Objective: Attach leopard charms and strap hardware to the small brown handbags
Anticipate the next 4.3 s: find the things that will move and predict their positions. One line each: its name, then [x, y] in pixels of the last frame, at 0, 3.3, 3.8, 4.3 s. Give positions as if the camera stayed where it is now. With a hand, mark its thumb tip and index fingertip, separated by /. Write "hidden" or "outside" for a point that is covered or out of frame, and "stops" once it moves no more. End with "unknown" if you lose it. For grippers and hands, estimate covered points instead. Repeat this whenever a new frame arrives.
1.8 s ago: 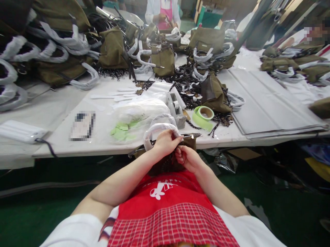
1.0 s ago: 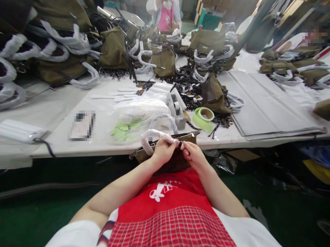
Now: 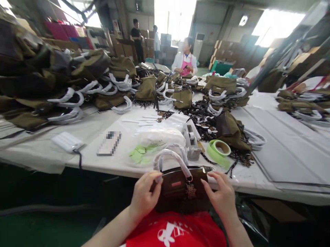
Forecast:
olive-brown handbag with leopard charm: [180, 192] hidden outside hidden
olive-brown handbag with dark base: [231, 130] hidden [319, 98] hidden

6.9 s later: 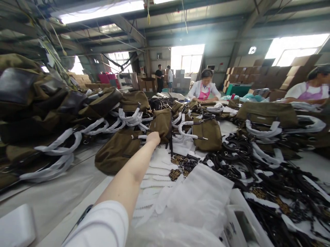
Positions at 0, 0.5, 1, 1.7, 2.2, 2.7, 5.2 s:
olive-brown handbag with white-wrapped handles: [119, 151] [88, 171] [50, 231] hidden hidden hidden hidden
olive-brown handbag with white-wrapped handles: [161, 126] [161, 151] [158, 185] stops
left hand: [161, 139]/[158, 137] [148, 162]/[146, 160] [96, 152]/[103, 140] unknown

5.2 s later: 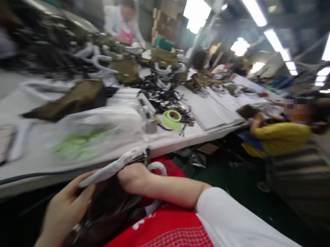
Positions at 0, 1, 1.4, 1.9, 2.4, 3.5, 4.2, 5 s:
olive-brown handbag with white-wrapped handles: [111, 206] [111, 208] [106, 212] [102, 215] [113, 213] [105, 218] [117, 212] [100, 223]
right hand: [126, 174]/[125, 183] [106, 198]/[99, 199] [104, 203]/[100, 204] [103, 212]/[105, 212] [71, 135]/[71, 137] [122, 145]/[117, 146] [125, 151]/[126, 152] [113, 199]/[105, 208]

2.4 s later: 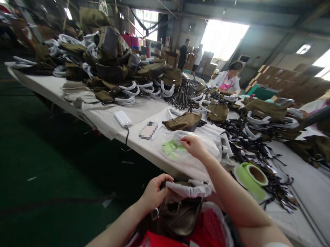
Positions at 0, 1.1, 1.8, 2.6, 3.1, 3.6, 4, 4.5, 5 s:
olive-brown handbag with white-wrapped handles: [178, 213] [173, 211] [182, 216] [175, 211] [173, 208] [176, 210] [174, 211] [182, 205] [193, 228]
left hand: [166, 189]/[173, 181] [166, 186]/[171, 179] [171, 203]/[181, 194] [173, 184]/[176, 176] [176, 185]/[177, 177] [177, 188]/[179, 181] [176, 190]/[178, 183] [178, 207]/[186, 188] [186, 210]/[189, 208]
right hand: [183, 143]/[181, 144] [199, 166]/[195, 164] [196, 172]/[194, 173] [193, 204]/[186, 205] [186, 198]/[183, 199] [182, 198]/[178, 201] [178, 206]/[176, 210] [165, 215]/[165, 220] [194, 218]/[198, 235]

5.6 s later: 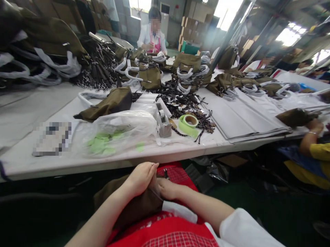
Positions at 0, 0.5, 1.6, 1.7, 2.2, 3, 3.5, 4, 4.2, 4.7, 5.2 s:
olive-brown handbag with white-wrapped handles: [133, 200] [139, 198] [131, 205] [130, 205] [126, 207] [125, 209] [124, 208] [125, 210] [125, 208] [127, 206] [124, 207]
thin fastening string: hidden hidden hidden hidden [153, 169] [147, 176] [146, 177] [144, 179] [145, 179] [144, 181] [134, 183]
left hand: [156, 168]/[154, 180] [159, 162]/[156, 175] [157, 172]/[159, 175] [156, 171]/[157, 176] [150, 173]/[151, 181] [143, 169]/[150, 181] [142, 175]/[149, 180] [142, 181]/[144, 185] [142, 184]/[143, 187] [141, 184]/[141, 187] [129, 170]/[129, 174]
right hand: [152, 185]/[148, 193] [198, 140]/[197, 136] [178, 162]/[178, 164] [179, 158]/[178, 157] [157, 171]/[159, 174] [150, 180]/[153, 185] [148, 180]/[150, 185] [147, 180]/[147, 186] [147, 182]/[149, 189] [148, 182]/[147, 186] [142, 185]/[138, 179]

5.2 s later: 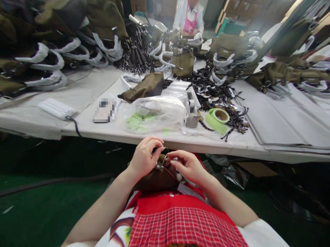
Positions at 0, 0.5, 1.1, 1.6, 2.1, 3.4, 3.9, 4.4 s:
olive-brown handbag with white-wrapped handles: [156, 175] [165, 168] [183, 149] [170, 158] [159, 165] [154, 169] [155, 168] [157, 165]
thin fastening string: [164, 159] [176, 146] [183, 144] [189, 143] [176, 145] [161, 150] [161, 149] [162, 145]
coiled black strap with white wrap: hidden hidden hidden [216, 94] [171, 126] [176, 130] stops
left hand: [162, 148]/[162, 150] [185, 123]/[185, 119] [209, 106]/[210, 106] [209, 100]/[207, 97] [175, 126]/[170, 126] [158, 146]/[160, 141] [157, 145]/[159, 140] [157, 142]/[157, 141]
right hand: [171, 163]/[167, 157] [180, 153]/[178, 160] [198, 147]/[191, 155] [193, 149]/[189, 156] [181, 155]/[178, 162] [164, 153]/[164, 157] [164, 154]/[164, 158] [167, 149]/[168, 145]

